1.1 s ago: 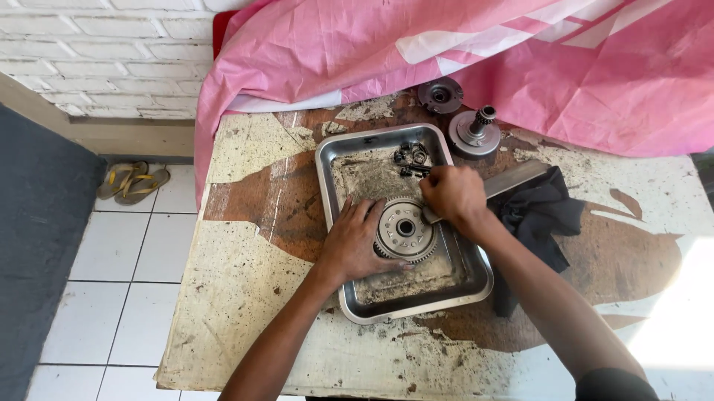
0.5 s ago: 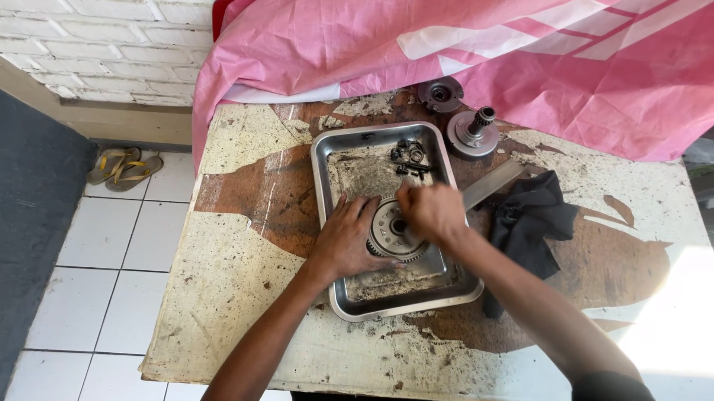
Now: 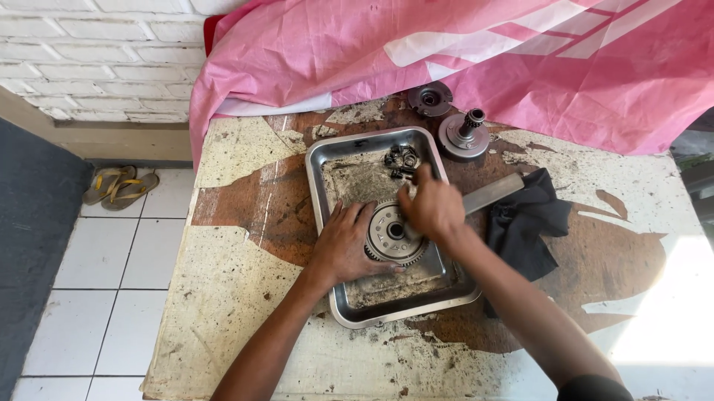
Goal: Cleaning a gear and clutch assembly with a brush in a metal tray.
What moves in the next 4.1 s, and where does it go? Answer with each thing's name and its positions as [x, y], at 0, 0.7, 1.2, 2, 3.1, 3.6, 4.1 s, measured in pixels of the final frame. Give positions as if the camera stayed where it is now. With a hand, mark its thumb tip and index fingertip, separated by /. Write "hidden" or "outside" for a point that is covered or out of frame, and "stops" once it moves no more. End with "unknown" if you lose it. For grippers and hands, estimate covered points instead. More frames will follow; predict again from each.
right hand: [400, 191]/[414, 187] [402, 205]/[413, 207] [424, 184]/[434, 186] [399, 203]/[410, 205] [413, 184]/[423, 184] [389, 214]/[402, 213] [413, 187]/[422, 186]

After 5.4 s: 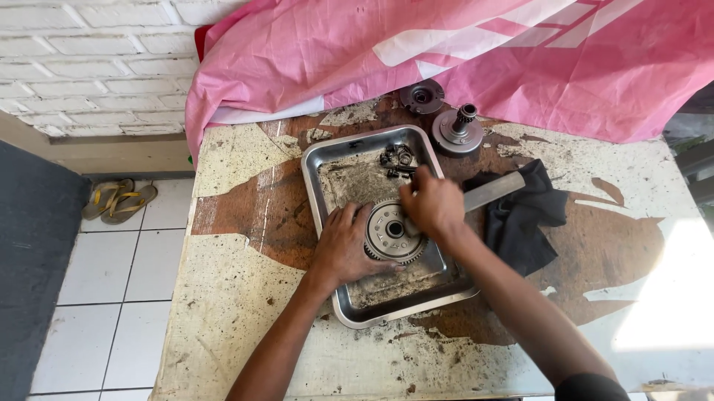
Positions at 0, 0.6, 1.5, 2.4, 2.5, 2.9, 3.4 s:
long flat metal scraping tool: [466, 202] [479, 201] [459, 188] [446, 200] [457, 186] [454, 197] [455, 213]
right hand: [403, 190]/[414, 190] [425, 178]/[436, 179] [398, 181]/[408, 179] [383, 213]/[397, 208] [400, 183]/[410, 180] [386, 203]/[400, 199] [386, 215]/[401, 212]

